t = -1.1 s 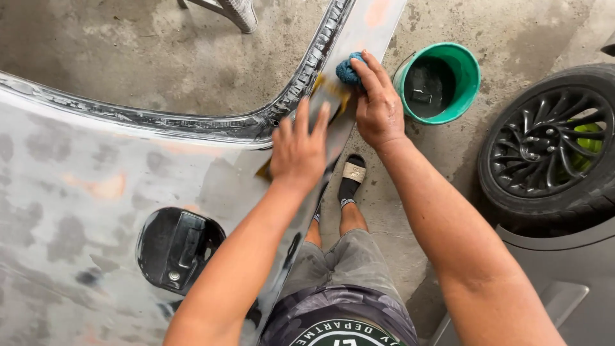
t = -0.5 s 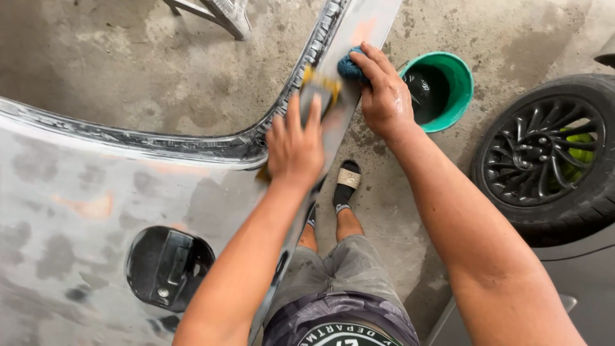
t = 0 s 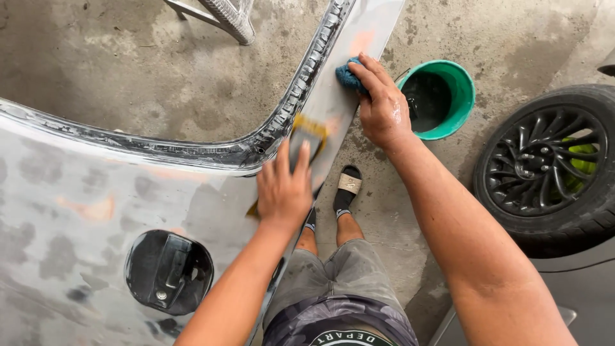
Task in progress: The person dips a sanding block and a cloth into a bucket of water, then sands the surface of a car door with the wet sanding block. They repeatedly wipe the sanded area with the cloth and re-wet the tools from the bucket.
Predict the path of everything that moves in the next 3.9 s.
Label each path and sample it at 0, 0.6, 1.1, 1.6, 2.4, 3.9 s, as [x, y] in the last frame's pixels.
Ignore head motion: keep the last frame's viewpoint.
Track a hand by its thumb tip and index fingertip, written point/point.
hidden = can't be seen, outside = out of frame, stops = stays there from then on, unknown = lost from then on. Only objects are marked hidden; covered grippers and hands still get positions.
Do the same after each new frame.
gray sanding block with yellow sandpaper: [289, 170] [290, 168] [282, 211] [288, 166] [282, 226] [298, 160]
blue cloth: [351, 76] [351, 75] [348, 75] [352, 72] [350, 78] [340, 88]
left hand: [308, 173]/[303, 144] [311, 168]/[306, 141] [298, 213]/[297, 187] [306, 170]/[303, 139] [295, 234]/[300, 209] [306, 164]/[318, 136]
right hand: [365, 92]/[351, 64] [365, 90]/[353, 62] [363, 90]/[351, 61] [366, 85]/[354, 57] [368, 98]/[356, 65] [352, 106]/[340, 79]

